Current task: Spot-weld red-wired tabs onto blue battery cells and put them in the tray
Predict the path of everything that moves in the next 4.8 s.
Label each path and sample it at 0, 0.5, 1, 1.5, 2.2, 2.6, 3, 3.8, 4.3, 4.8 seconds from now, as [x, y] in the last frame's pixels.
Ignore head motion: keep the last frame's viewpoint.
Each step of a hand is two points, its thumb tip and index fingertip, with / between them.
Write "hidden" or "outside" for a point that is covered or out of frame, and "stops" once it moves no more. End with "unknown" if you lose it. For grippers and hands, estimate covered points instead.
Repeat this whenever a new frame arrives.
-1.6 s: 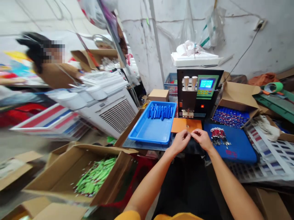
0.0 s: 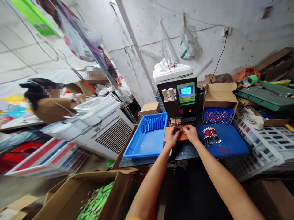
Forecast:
left hand: [180, 131]/[180, 129] [179, 131]/[179, 128] [179, 130]/[179, 127] [179, 130]/[179, 127] [179, 130]/[179, 127] [179, 130]/[179, 127] [177, 137]/[178, 136] [178, 134]/[179, 137] [181, 137]/[183, 130] [179, 131]/[179, 132]
right hand: [183, 127]/[184, 130] [180, 125]/[179, 126] [178, 125]/[179, 127] [178, 125]/[179, 127] [179, 125]/[179, 127] [179, 129]/[182, 132] [180, 128]/[183, 132] [179, 132]/[179, 133] [183, 128]/[184, 132] [182, 127]/[185, 130]

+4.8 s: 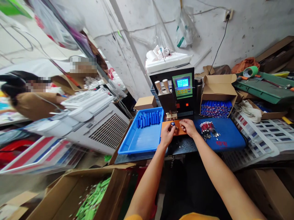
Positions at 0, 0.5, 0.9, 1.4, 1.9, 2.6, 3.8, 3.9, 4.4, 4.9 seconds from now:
red-wired metal tab: [177, 126] [178, 125] [175, 122] [175, 121] [175, 121] [175, 121] hidden hidden hidden hidden
left hand: [176, 126]/[176, 127] [176, 126]/[177, 125] [176, 126]/[176, 123] [175, 125]/[176, 122] [175, 125]/[176, 122] [175, 126]/[176, 124] [231, 107]/[231, 102] [231, 108]/[231, 102] [230, 109]/[232, 103] [194, 145]/[195, 145]
right hand: [179, 122]/[182, 125] [179, 121]/[181, 124] [176, 120]/[177, 123] [175, 120]/[176, 122] [175, 120]/[175, 122] [175, 120]/[175, 123] [231, 123]/[228, 128] [232, 123]/[228, 128] [232, 124]/[229, 129] [224, 124]/[222, 127]

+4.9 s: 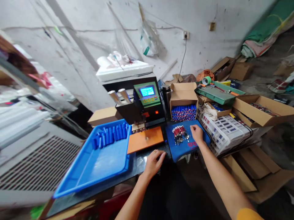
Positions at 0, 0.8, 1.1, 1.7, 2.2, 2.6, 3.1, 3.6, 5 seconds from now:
blue battery cell: hidden hidden hidden hidden hidden hidden [116, 139] [137, 135] [141, 134]
red-wired metal tab: hidden hidden [177, 128] [160, 138] [147, 145] [144, 137] [146, 137] [145, 137] [142, 132]
left hand: [165, 152]/[166, 153] [160, 150]/[162, 151] [161, 147]/[162, 144] [158, 142]/[161, 142] [148, 146]/[149, 150] [123, 136]/[122, 130] [118, 142]/[119, 138] [141, 137]/[139, 137] [143, 136]/[145, 133]
right hand: [191, 125]/[191, 128] [181, 121]/[182, 121] [176, 123]/[177, 123] [160, 133]/[161, 134] [145, 145]/[149, 146] [142, 136]/[147, 137] [145, 134]/[148, 136] [146, 135]/[149, 137] [141, 130]/[144, 132]

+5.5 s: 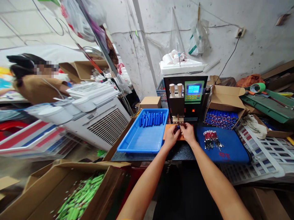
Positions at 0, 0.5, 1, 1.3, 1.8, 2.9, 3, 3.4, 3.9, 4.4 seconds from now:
blue battery cell: [178, 127] [178, 127] [177, 128] [178, 128] [180, 129] [180, 128] [180, 128] [183, 133] [178, 129] [179, 129]
red-wired metal tab: [180, 125] [180, 125] [179, 126] [180, 127] [180, 133] [180, 133] [181, 132] [185, 129] [183, 131] [183, 128]
right hand: [180, 124]/[180, 126] [180, 125]/[180, 126] [180, 125]/[180, 127] [181, 127]/[181, 129] [182, 128]/[184, 132] [181, 132]/[183, 134] [182, 131]/[183, 133] [186, 127]/[186, 129] [185, 126]/[186, 129] [184, 124]/[185, 127]

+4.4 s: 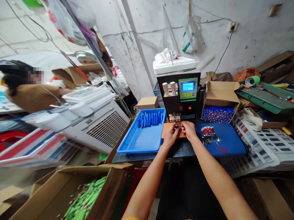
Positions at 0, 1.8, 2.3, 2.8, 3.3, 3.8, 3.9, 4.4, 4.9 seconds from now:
left hand: [178, 129]/[178, 127] [177, 128]/[177, 125] [177, 128]/[177, 125] [177, 128]/[177, 126] [177, 129]/[177, 127] [177, 128]/[177, 127] [177, 128]/[177, 127] [178, 129]/[177, 128] [211, 124]/[211, 120]
right hand: [180, 121]/[182, 125] [177, 123]/[180, 126] [178, 123]/[178, 126] [178, 123]/[178, 126] [177, 123]/[178, 126] [176, 123]/[178, 126] [176, 122]/[178, 125] [190, 122]/[190, 127] [226, 131]/[223, 136]

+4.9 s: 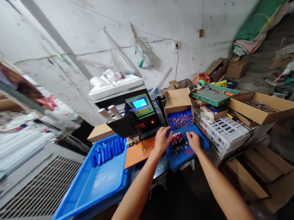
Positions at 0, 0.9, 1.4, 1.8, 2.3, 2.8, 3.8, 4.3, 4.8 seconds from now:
red-wired metal tab: hidden hidden hidden hidden [174, 133] [163, 141] [138, 152] stops
left hand: [171, 131]/[171, 127] [185, 114]/[186, 110] [173, 141]/[174, 135] [164, 163]/[166, 160] [163, 162]/[165, 160] [157, 159]/[159, 154] [119, 154]/[121, 149] [125, 155]/[126, 147] [116, 160]/[117, 157]
right hand: [188, 132]/[188, 137] [189, 131]/[189, 137] [188, 131]/[188, 137] [179, 132]/[179, 135] [173, 130]/[177, 134] [161, 133]/[166, 135] [137, 152]/[142, 153] [140, 151]/[144, 152] [140, 151]/[144, 152]

